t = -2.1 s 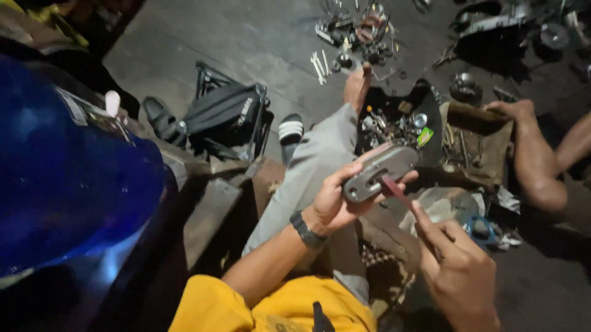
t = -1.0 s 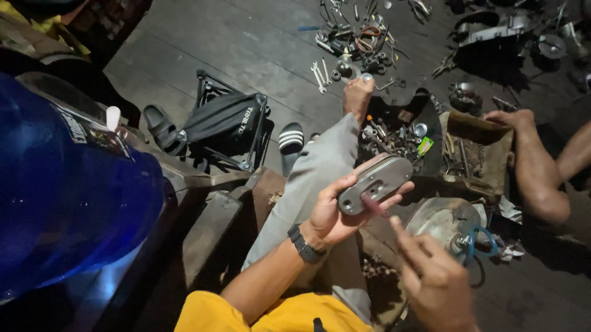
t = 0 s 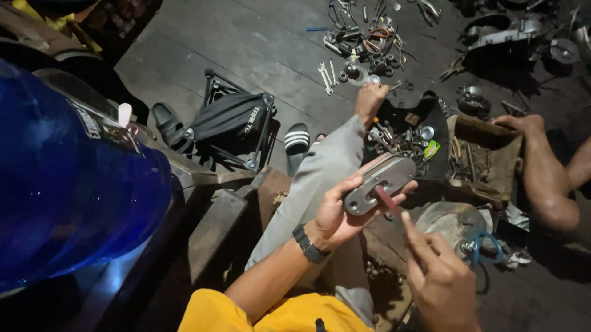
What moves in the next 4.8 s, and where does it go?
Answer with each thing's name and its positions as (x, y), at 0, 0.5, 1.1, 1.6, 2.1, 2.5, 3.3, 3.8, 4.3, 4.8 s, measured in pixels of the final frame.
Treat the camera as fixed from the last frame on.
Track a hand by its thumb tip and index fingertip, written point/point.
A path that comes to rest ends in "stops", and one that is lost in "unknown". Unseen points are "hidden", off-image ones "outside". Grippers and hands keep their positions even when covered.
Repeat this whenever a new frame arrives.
gray oval metal cover: (380, 185) (379, 187) (377, 189) (379, 190) (383, 192) (386, 196) (389, 201) (386, 197) stops
red toothbrush: (403, 215) (405, 215) (389, 226) (396, 225) (416, 218) (419, 220) (431, 216) (422, 220) (406, 226) (402, 226)
left hand: (359, 183)/(388, 153) (357, 185)/(385, 154) (356, 186)/(386, 155) (359, 185)/(389, 158) (362, 186)/(392, 163) (368, 188)/(398, 171) (372, 191)/(403, 179) (368, 188)/(398, 174) (366, 187)/(396, 173) (366, 186)/(393, 168)
right hand: (412, 254)/(404, 214) (420, 254)/(406, 215) (404, 267)/(391, 225) (412, 263)/(399, 224) (431, 261)/(420, 217) (446, 270)/(423, 220) (458, 250)/(437, 207) (441, 261)/(425, 215) (423, 264)/(410, 219) (418, 259)/(407, 221)

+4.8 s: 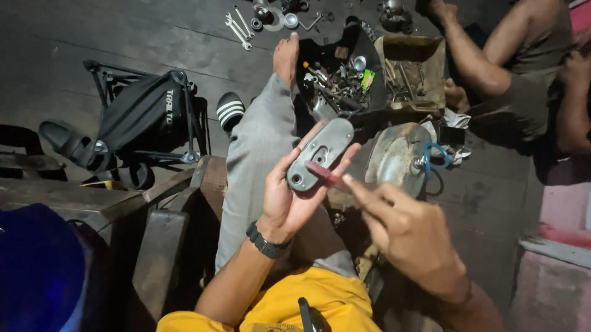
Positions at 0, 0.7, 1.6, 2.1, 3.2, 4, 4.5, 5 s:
gray oval metal cover: (319, 155) (325, 159) (331, 163) (330, 162) (330, 159) (327, 161) (327, 159) (326, 168)
red toothbrush: (345, 183) (370, 168) (372, 145) (371, 146) (361, 157) (365, 149) (357, 155) (351, 168)
left hand: (297, 152)/(323, 121) (304, 154)/(329, 123) (310, 157)/(339, 130) (309, 158)/(336, 128) (306, 154)/(333, 126) (305, 157)/(333, 127) (304, 156)/(330, 125) (304, 163)/(331, 133)
right hand: (368, 211)/(349, 177) (375, 174)/(378, 165) (364, 148)/(397, 133) (365, 150)/(399, 134) (358, 158)/(386, 141) (361, 147)/(392, 133) (352, 151)/(380, 138) (348, 166)/(374, 152)

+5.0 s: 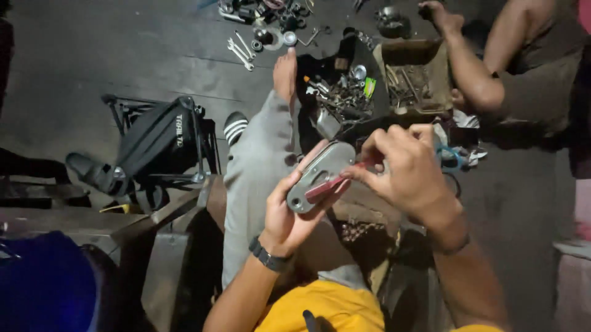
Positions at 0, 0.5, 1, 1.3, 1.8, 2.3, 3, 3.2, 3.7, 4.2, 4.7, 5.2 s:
gray oval metal cover: (320, 177) (324, 172) (325, 171) (325, 173) (322, 170) (321, 173) (334, 169) (339, 163) (338, 164) (334, 166) (329, 163) (329, 161)
red toothbrush: (345, 175) (352, 157) (364, 144) (367, 147) (354, 164) (339, 183) (336, 203) (353, 178) (358, 171) (344, 191) (346, 183) (375, 169)
left hand: (298, 174)/(324, 143) (301, 172)/(325, 136) (302, 172)/(327, 136) (302, 172)/(327, 136) (297, 171)/(317, 134) (297, 173)/(320, 136) (311, 169)/(336, 135) (314, 161)/(341, 127) (316, 160)/(342, 129) (310, 166)/(339, 132) (305, 167)/(332, 129) (320, 178)/(330, 132)
right hand: (343, 173)/(366, 158) (346, 155)/(377, 146) (363, 142)/(392, 130) (369, 146)/(391, 132) (359, 173)/(359, 163) (347, 183)/(355, 187) (340, 206)/(343, 197) (360, 180)/(367, 181) (364, 174)/(371, 172) (350, 193)/(355, 185) (349, 191)/(356, 182) (377, 183)/(383, 176)

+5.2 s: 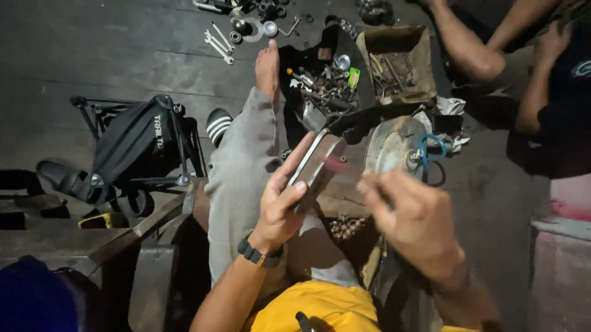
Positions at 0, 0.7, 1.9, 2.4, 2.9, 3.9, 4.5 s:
gray oval metal cover: (314, 170) (333, 182) (329, 185) (332, 200) (342, 194) stops
red toothbrush: (362, 176) (395, 161) (381, 170) (353, 208) (381, 183) (374, 195) (380, 190)
left hand: (305, 189)/(314, 138) (338, 211)/(329, 143) (320, 188)/(323, 145) (332, 193)/(349, 161) (342, 191)/(359, 162) (340, 187)/(354, 156) (341, 193)/(360, 162)
right hand: (365, 190)/(371, 183) (396, 165)/(405, 158) (382, 148)/(395, 163) (349, 178)/(368, 193) (392, 158)/(409, 164) (376, 166)/(393, 181) (390, 165)/(401, 175)

